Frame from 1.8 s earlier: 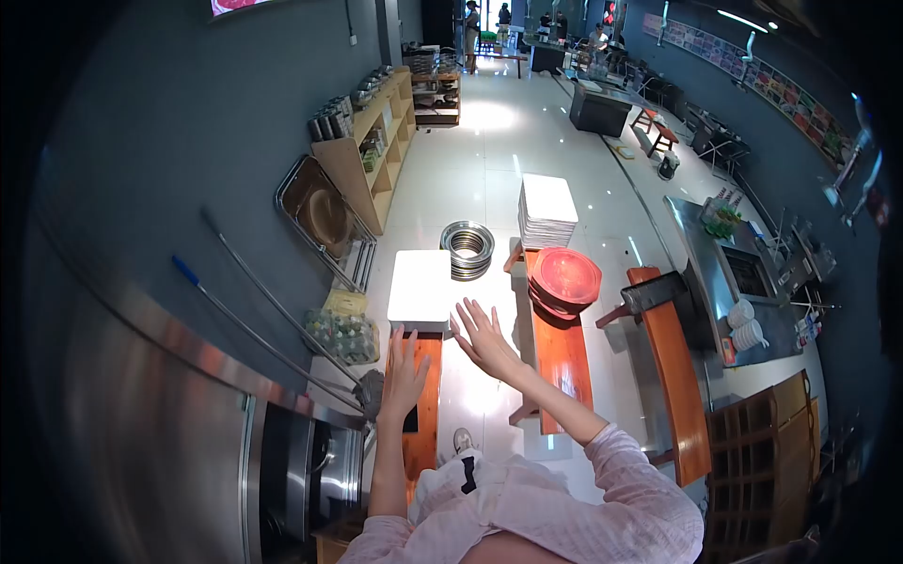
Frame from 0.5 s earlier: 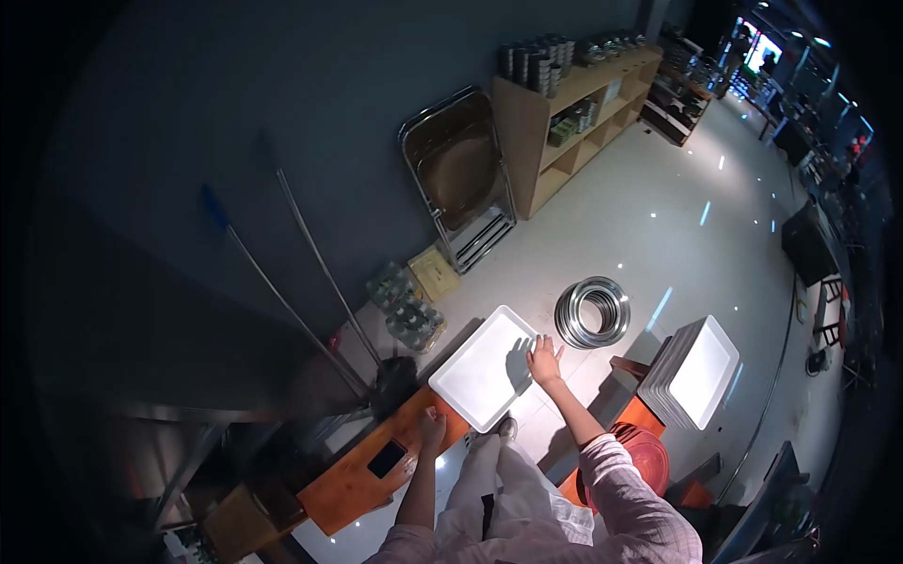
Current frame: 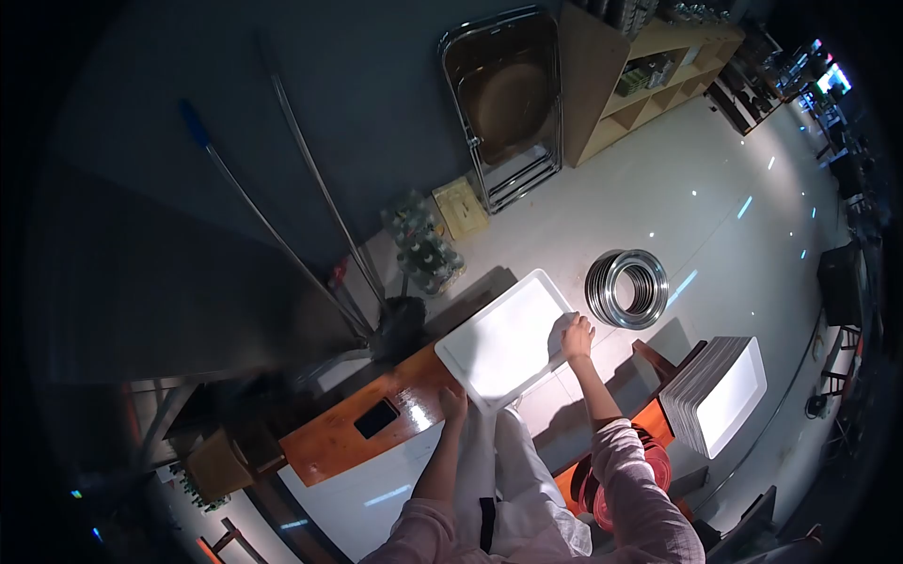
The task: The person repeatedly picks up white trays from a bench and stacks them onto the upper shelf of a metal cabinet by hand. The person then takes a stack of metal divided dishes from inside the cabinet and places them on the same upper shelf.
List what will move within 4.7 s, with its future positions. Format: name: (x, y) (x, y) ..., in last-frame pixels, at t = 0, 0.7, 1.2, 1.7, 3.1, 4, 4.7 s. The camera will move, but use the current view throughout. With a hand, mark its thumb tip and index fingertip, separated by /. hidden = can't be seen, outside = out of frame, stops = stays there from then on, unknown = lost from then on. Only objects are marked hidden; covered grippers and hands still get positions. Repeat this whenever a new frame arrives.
white rectangular tray: (508, 340) (510, 341) (507, 346) (430, 393) outside (132, 530) hidden
left hand: (463, 385)/(450, 388) (469, 383)/(457, 378) (459, 384)/(451, 381) (366, 443)/(363, 431) outside (153, 562)/(145, 555) (112, 523)/(111, 521)
right hand: (562, 333)/(578, 313) (581, 320)/(578, 313) (581, 316)/(583, 314) (537, 358)/(544, 350) (177, 541)/(175, 537) (103, 492)/(103, 488) unknown

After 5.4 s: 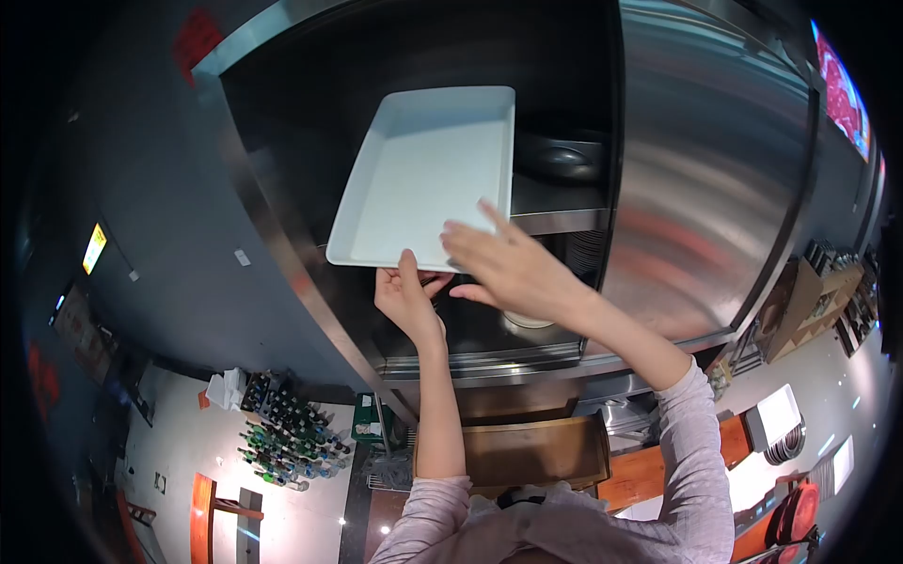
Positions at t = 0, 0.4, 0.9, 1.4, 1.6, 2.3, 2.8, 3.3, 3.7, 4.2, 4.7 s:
white rectangular tray: (427, 176) (446, 161) (437, 139) (443, 135) (440, 132) (441, 144) stops
left hand: (405, 253)/(411, 257) (422, 218)/(432, 231) (428, 165)/(412, 134) (429, 161)/(416, 128) (433, 169)/(416, 138) (455, 218)/(449, 181) (637, 315)/(650, 275) (785, 418)/(801, 390) (826, 394)/(837, 370) (827, 379)/(834, 359) (825, 385)/(827, 369)
right hand: (459, 291)/(451, 247) (494, 242)/(474, 215) (505, 143)/(481, 127) (462, 152)/(476, 112) unknown

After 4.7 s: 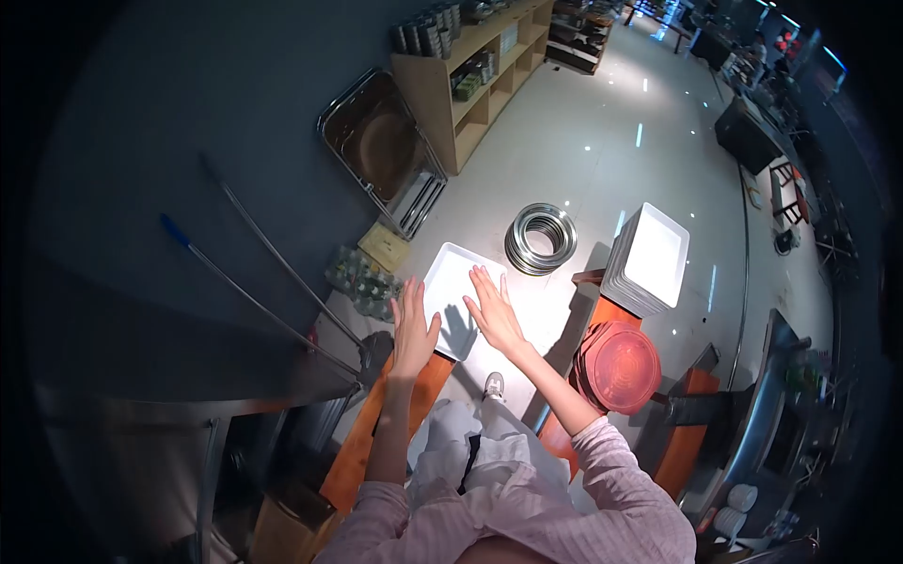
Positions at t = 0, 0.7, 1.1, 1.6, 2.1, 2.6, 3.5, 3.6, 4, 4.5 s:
white rectangular tray: (460, 298) (447, 302) (449, 307) (453, 310) (444, 314) (383, 378) outside outside outside hidden
left hand: (437, 315)/(422, 284) (427, 337)/(409, 331) (425, 344)/(416, 346) (428, 348)/(424, 351) (413, 355)/(408, 352) (340, 437)/(338, 432) outside outside outside unknown
right hand: (465, 302)/(474, 272) (478, 267)/(484, 255) (486, 263)/(482, 256) (489, 267)/(487, 259) (485, 265)/(482, 258) (422, 324)/(424, 314) (212, 551)/(223, 556) (205, 559)/outside outside unknown

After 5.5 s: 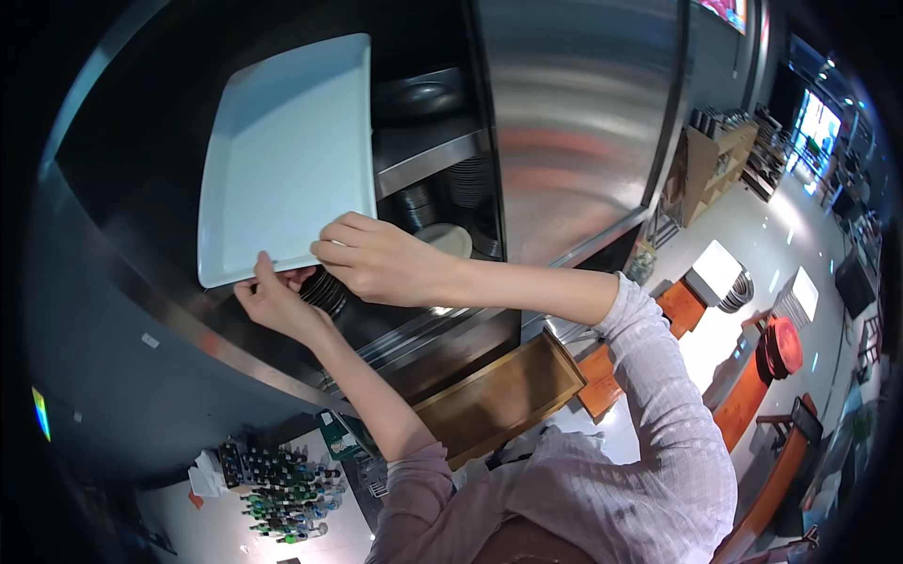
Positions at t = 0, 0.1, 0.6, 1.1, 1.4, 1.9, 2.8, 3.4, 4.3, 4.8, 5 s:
white rectangular tray: (286, 158) (286, 158) (273, 135) (264, 125) (281, 117) (284, 120) (284, 125) (284, 125) hidden hidden hidden
left hand: (259, 253)/(257, 260) (253, 252)/(250, 265) (246, 176)/(240, 147) (261, 147)/(255, 109) (271, 149)/(262, 110) (279, 155)/(268, 117) (346, 229)/(325, 189) (640, 286)/(641, 248) (777, 272)/(776, 255) (764, 239)/(763, 227) (761, 232)/(758, 222)
right hand: (352, 277)/(339, 260) (347, 266)/(332, 249) (349, 122)/(335, 110) (328, 108)/(319, 69) (321, 122)/(321, 74) (312, 128)/(318, 86) (369, 226)/(368, 174) (645, 289)/(655, 251) (775, 275)/(783, 264) (769, 245)/(774, 240) (767, 231)/(769, 226)

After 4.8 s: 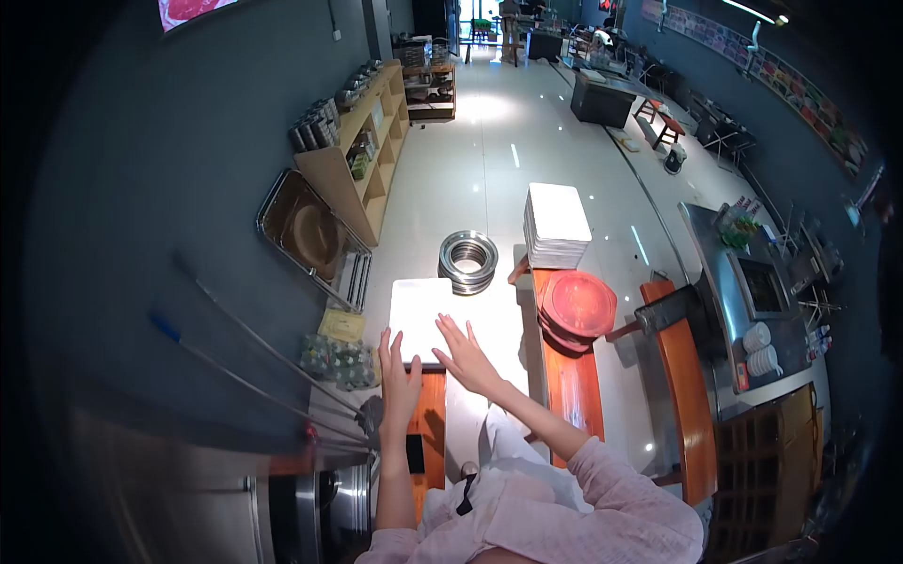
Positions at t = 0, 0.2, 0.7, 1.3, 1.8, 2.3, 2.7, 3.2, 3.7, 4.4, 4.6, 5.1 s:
nested pair of white trays: (420, 320) (420, 320) (420, 320) (421, 317) (424, 327) (424, 326) (425, 327) (424, 327) (419, 322) (369, 326) (346, 370) outside
left hand: (416, 358)/(401, 334) (410, 321)/(397, 303) (401, 291)/(389, 280) (398, 331)/(387, 324) (390, 345)/(385, 337) (390, 345)/(386, 339) (390, 345)/(386, 340) (391, 345)/(386, 341) (388, 335)/(389, 338) (353, 359)/(357, 361) (343, 421)/(344, 416) outside
right hand: (434, 352)/(439, 320) (421, 306)/(422, 281) (428, 271)/(429, 260) (444, 323)/(449, 313) (449, 335)/(456, 329) (449, 333)/(455, 331) (448, 335)/(456, 331) (448, 335)/(458, 338) (450, 312)/(456, 314) (391, 281)/(397, 288) (362, 315)/(371, 320) (316, 561)/(328, 556)

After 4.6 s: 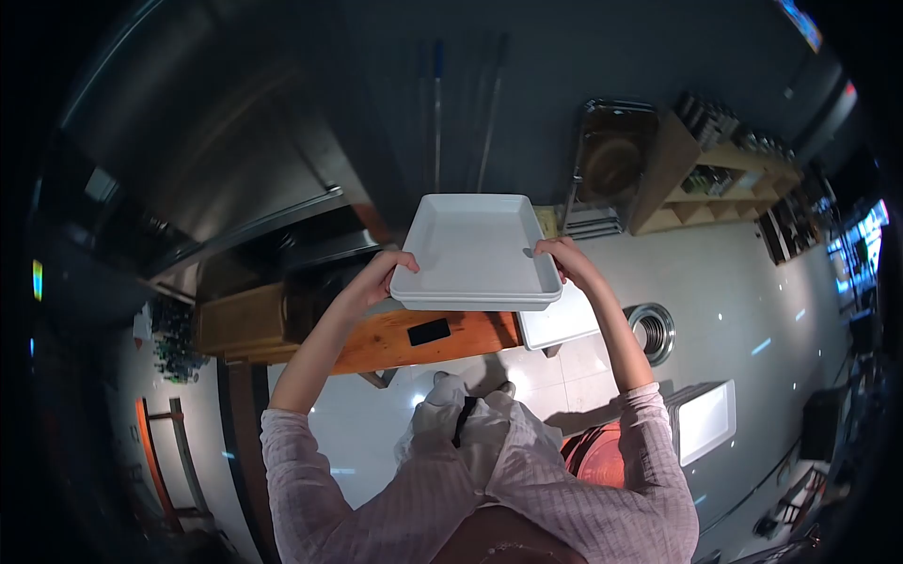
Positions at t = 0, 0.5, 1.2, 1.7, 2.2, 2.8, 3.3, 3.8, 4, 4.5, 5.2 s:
nested pair of white trays: (476, 251) (223, 316) (116, 351) (88, 298) (71, 236) (78, 207) (68, 218) (65, 215) (67, 212) (74, 197) (84, 180)
left hand: (414, 266)/(425, 264) (203, 365)/(212, 354) (118, 396)/(122, 386) (92, 338)/(93, 329) (67, 260)/(70, 254) (70, 223)/(76, 217) (68, 211)/(74, 204) (58, 219)/(60, 210) (64, 219)/(62, 209) (72, 206)/(68, 195) (87, 191)/(80, 182)
right hand: (536, 250)/(536, 261) (265, 275)/(276, 284) (125, 311)/(133, 314) (96, 270)/(103, 271) (78, 205)/(87, 200) (72, 199)/(75, 188) (71, 223)/(61, 224) (72, 201)/(66, 203) (72, 198)/(65, 199) (80, 182)/(75, 182) (92, 174)/(89, 166)

